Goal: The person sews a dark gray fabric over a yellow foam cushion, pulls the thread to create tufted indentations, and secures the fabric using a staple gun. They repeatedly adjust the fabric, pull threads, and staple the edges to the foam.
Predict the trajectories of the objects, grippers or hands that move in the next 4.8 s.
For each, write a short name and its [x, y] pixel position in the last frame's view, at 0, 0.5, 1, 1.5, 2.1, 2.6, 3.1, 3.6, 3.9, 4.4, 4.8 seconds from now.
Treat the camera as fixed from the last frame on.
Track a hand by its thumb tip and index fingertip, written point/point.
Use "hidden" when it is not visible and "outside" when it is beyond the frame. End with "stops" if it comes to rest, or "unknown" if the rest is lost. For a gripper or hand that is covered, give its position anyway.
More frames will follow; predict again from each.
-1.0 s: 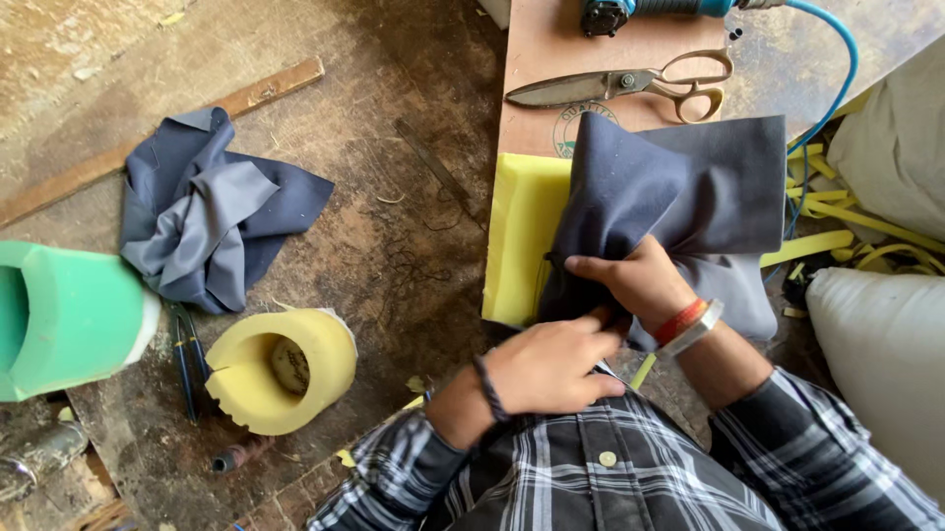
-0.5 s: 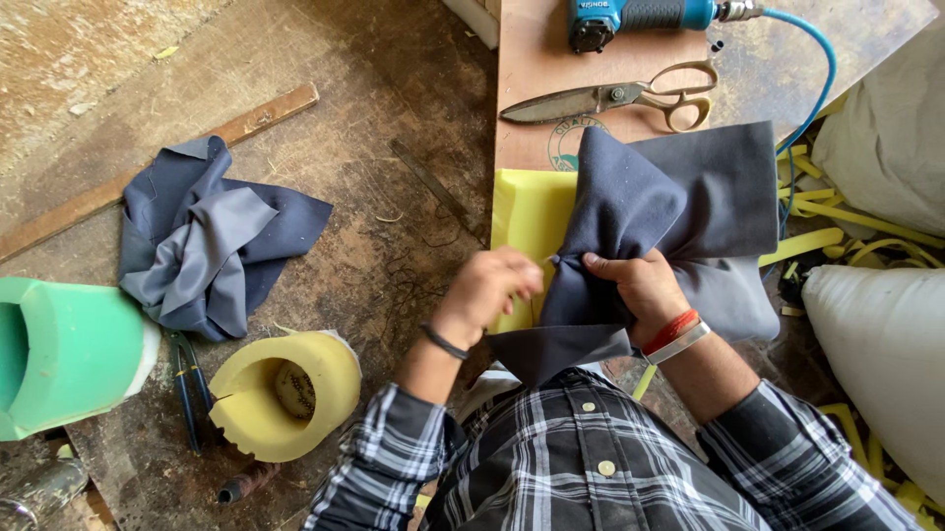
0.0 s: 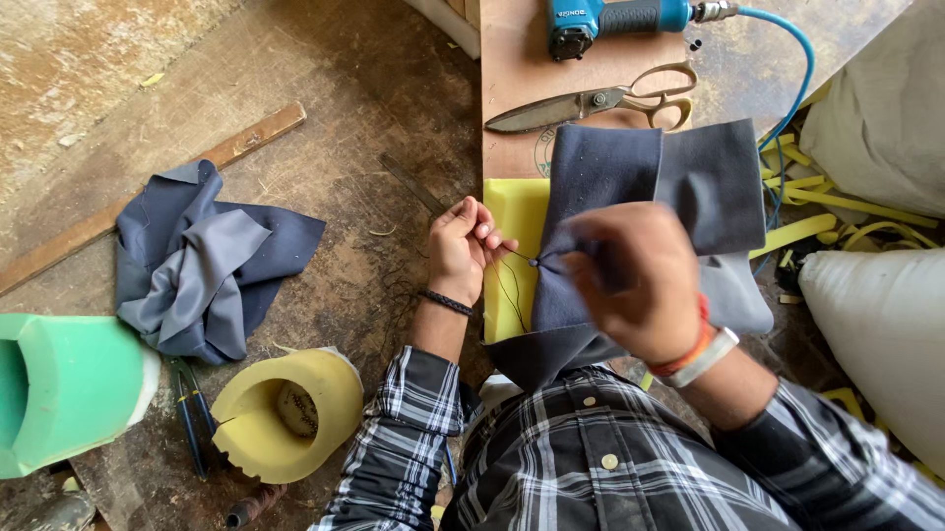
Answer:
dark gray tufted cover fabric: [657, 236] [642, 239] [628, 238] [621, 247] stops
blue pneumatic staple gun: [608, 18] [608, 18] [608, 18] outside [610, 206] [615, 219] [607, 249] [610, 227] [594, 232] [654, 18] outside
black tufting thread: [515, 257] [510, 253] [519, 246] [505, 247] [522, 241] [521, 243] [512, 263] [501, 264] [498, 261] [488, 251] [479, 242]
left hand: [467, 196]/[482, 219] [495, 224]/[498, 226] [516, 252]/[511, 241] [506, 244]/[497, 237] [519, 243]/[511, 235] [525, 244]/[520, 236] [488, 226]/[498, 215] [454, 237]/[473, 232] [455, 235]/[475, 233] [406, 229]/[432, 240] [400, 237]/[427, 233]
right hand: [568, 271]/[583, 232] [538, 266]/[539, 255] [571, 126]/[569, 118] [618, 14]/outside [626, 247]/[642, 244] [636, 255]/[661, 250] [628, 283]/[655, 272] [640, 264]/[662, 259] [619, 271]/[649, 257] [658, 82]/[663, 49] [586, 23]/outside

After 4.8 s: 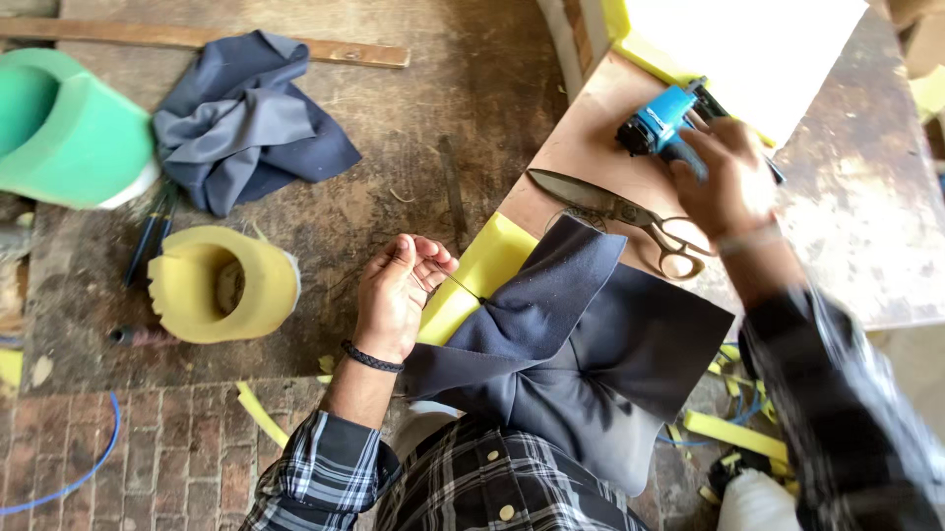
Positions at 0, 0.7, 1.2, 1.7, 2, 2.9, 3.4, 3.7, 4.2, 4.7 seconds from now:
dark gray tufted cover fabric: [579, 342] [579, 342] [579, 342] [579, 342] [579, 342] [544, 341] [552, 346] [556, 325] [536, 329] [537, 322]
blue pneumatic staple gun: [679, 130] [701, 174] stops
large brass-handled scissors: [632, 214] [683, 282] [463, 452] [484, 442] [611, 335] [617, 175] stops
black tufting thread: [464, 286] [467, 298] [481, 331] [418, 278] hidden hidden hidden hidden hidden hidden
left hand: [404, 238]/[427, 250] [429, 250]/[446, 272] [472, 279]/[474, 309] [387, 240]/[382, 270] [306, 256]/[286, 253] [403, 276]/[395, 276] [594, 381]/[604, 375] [637, 438]/[616, 386] [567, 460]/[566, 452] [586, 361]/[588, 316]
right hand: [680, 171]/[682, 142] [678, 336]/[706, 346] [494, 497]/[450, 525] [474, 477]/[463, 509] [605, 369]/[602, 388] [700, 334]/[707, 336] [636, 412]/[632, 399] [620, 368]/[613, 357] [602, 374]/[604, 369] [608, 373]/[601, 366]

